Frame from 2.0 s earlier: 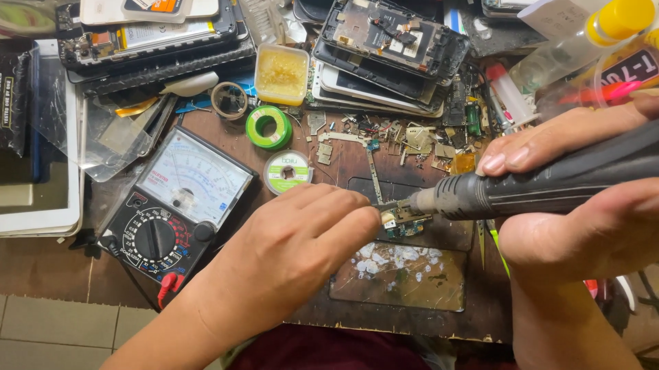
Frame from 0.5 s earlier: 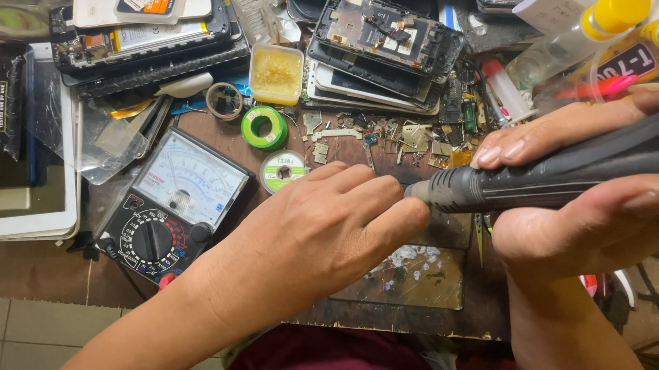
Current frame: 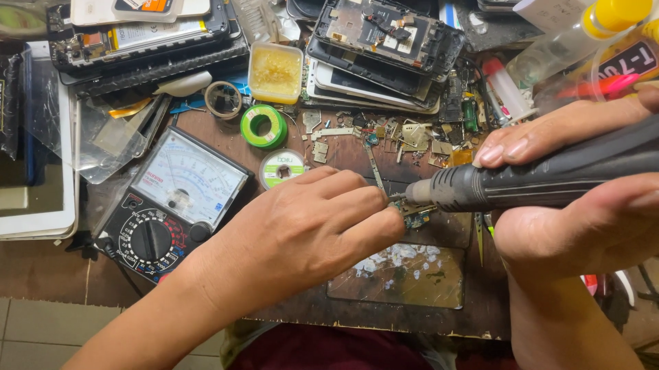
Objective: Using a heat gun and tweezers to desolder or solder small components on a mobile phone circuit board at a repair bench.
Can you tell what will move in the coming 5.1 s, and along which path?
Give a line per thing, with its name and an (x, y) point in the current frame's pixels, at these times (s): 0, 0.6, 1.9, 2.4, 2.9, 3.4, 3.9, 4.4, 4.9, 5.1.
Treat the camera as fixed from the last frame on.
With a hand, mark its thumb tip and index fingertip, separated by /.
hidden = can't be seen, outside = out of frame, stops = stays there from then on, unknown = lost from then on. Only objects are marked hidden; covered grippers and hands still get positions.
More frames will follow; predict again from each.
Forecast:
perforated steel tweezers: hidden hidden (360, 216) (358, 218) (360, 217) (365, 215) (370, 213) (375, 211) (371, 215) (370, 217)
left hand: (382, 208)/(371, 229) (399, 222)/(378, 238) (344, 254)/(333, 254) (339, 256)/(327, 256) (336, 252)/(328, 254) (387, 232)/(371, 245) (398, 229)/(369, 248) (377, 238)/(351, 246) (364, 254)/(344, 256) (359, 257)/(343, 260)
right hand: (654, 185)/(556, 132) (644, 186)/(536, 159) (644, 177)/(573, 113) (649, 171)/(555, 132) (645, 172)/(541, 154) (654, 182)/(572, 116) outside/(612, 96) (657, 170)/(544, 157) (654, 163)/(551, 151) (650, 156)/(546, 147)

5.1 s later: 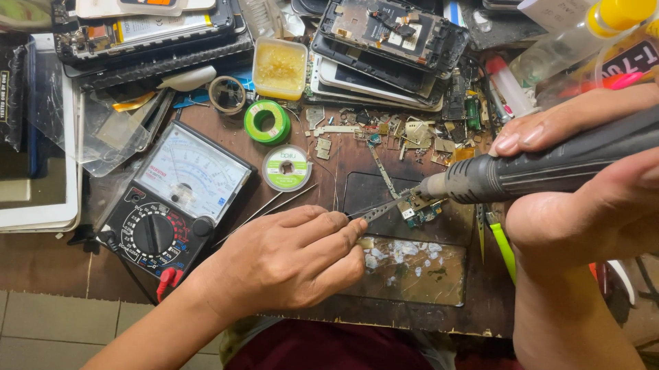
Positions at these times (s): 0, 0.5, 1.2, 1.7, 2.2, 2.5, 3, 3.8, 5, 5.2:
black heat gun: (546, 168) (549, 166) (611, 154) (643, 148) (658, 131) (651, 132) (652, 134) outside (617, 146) (617, 154)
perforated steel tweezers: (374, 213) (371, 214) (374, 218) (376, 200) (379, 199) (379, 199) (379, 207) (381, 210) stops
phone circuit board: (417, 208) (417, 208) (426, 206) (429, 206) (429, 200) stops
left hand: (364, 253)/(347, 255) (355, 259)/(345, 256) (325, 227)/(320, 224) (343, 216)/(340, 217) (345, 220)/(346, 216) (345, 219)/(348, 217) (353, 231)/(353, 227) (353, 237)/(353, 230) (363, 243)/(358, 234) (361, 247)/(360, 235)
right hand: (658, 150)/(552, 144) outside/(548, 150) outside/(649, 102) outside/(607, 130) outside/(654, 142) outside/(636, 100) outside/(658, 83) outside outside outside/(638, 107)

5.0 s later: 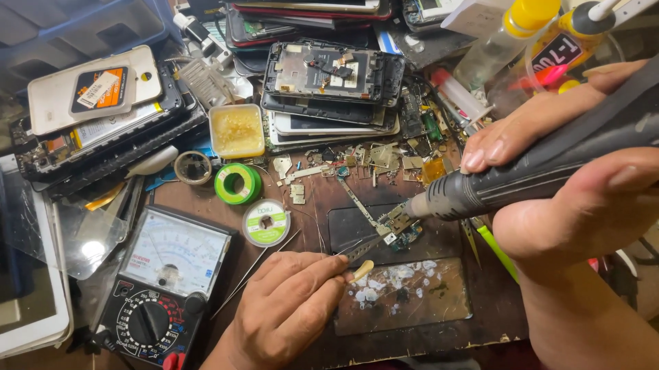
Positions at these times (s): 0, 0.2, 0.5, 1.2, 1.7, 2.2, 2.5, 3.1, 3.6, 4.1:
black heat gun: (541, 164) (548, 166) (559, 162) (518, 187) (501, 189) (497, 193) (497, 192) (495, 193) (495, 192) (490, 188)
perforated steel tweezers: (358, 250) (361, 251) (363, 255) (337, 259) (334, 258) (341, 257) (337, 256) stops
phone circuit board: (398, 225) (402, 227) (402, 229) (375, 237) (371, 239) (373, 240) (377, 236) stops
left hand: (350, 287)/(342, 280) (349, 291)/(345, 279) (352, 293)/(347, 284) (319, 295)/(319, 290) (320, 291)/(321, 287) (335, 282)/(333, 283) (322, 287)/(320, 285) (311, 285)/(312, 285) (313, 277)/(309, 284) (312, 275)/(308, 285)
right hand: (620, 164)/(585, 158) (636, 167)/(561, 110) (650, 153)/(557, 121) (603, 202)/(559, 120) (591, 196)/(508, 131) (590, 200)/(518, 127) (592, 187)/(512, 137) (586, 191)/(507, 136) (584, 188)/(496, 164) (582, 187)/(535, 111)

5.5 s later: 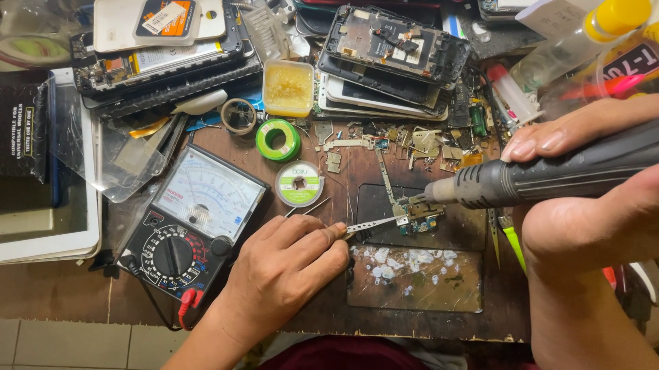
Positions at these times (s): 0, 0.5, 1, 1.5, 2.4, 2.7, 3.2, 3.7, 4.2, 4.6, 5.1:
black heat gun: (551, 173) (556, 173) (562, 178) (565, 179) (576, 177) (581, 176) (625, 162) outside (656, 151) (644, 155) (634, 156)
right hand: outside/(566, 149) outside/(577, 148) outside/(565, 159) outside/(570, 158) outside/(620, 104) outside/(636, 100) outside/(632, 147) outside/(658, 133) outside outside/(657, 107) outside/(621, 119)

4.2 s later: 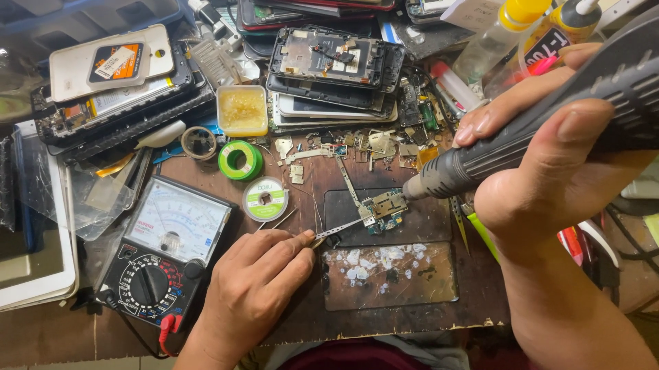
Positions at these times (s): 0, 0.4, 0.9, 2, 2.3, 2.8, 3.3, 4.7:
black heat gun: (541, 128) (529, 133) (523, 135) (510, 154) (508, 153) (511, 153) (509, 143) (488, 153)
right hand: (579, 103)/(559, 80) (568, 113)/(543, 88) (570, 124)/(520, 102) (542, 165)/(521, 89) (554, 153)/(520, 97) (563, 134)/(527, 115) (569, 123)/(516, 130) (563, 148)/(533, 86)

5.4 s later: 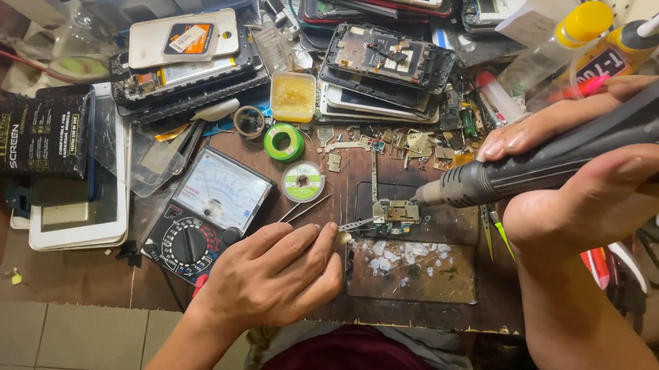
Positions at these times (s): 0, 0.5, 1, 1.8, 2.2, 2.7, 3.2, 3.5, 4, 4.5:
black heat gun: (541, 162) (556, 165) (532, 168) (519, 170) (517, 174) (507, 177) (526, 169) (527, 174) (534, 172) (533, 170)
perforated steel tweezers: (353, 225) (337, 233) (320, 241) (310, 207) (333, 175) (334, 192) stops
plain thin steel tweezers: (297, 212) (297, 212) (297, 212) (297, 212) (297, 212) (297, 212) (297, 212) (275, 230) (343, 234) (348, 217)
left hand: (340, 269)/(332, 259) (347, 220)/(348, 215) (279, 218)/(295, 226) (266, 225)/(273, 219) (310, 192)/(313, 195) (261, 233)/(265, 226) (266, 233)/(262, 232) (247, 252)/(242, 251) (299, 246)/(319, 229) (306, 213)/(322, 219)
right hand: (639, 153)/(587, 101) (626, 159)/(589, 101) (613, 166)/(576, 95) (618, 164)/(569, 97) (611, 166)/(548, 121) (594, 168)/(523, 152) (604, 174)/(579, 100) (597, 177)/(577, 108) (599, 168)/(567, 110) (590, 158)/(563, 113)

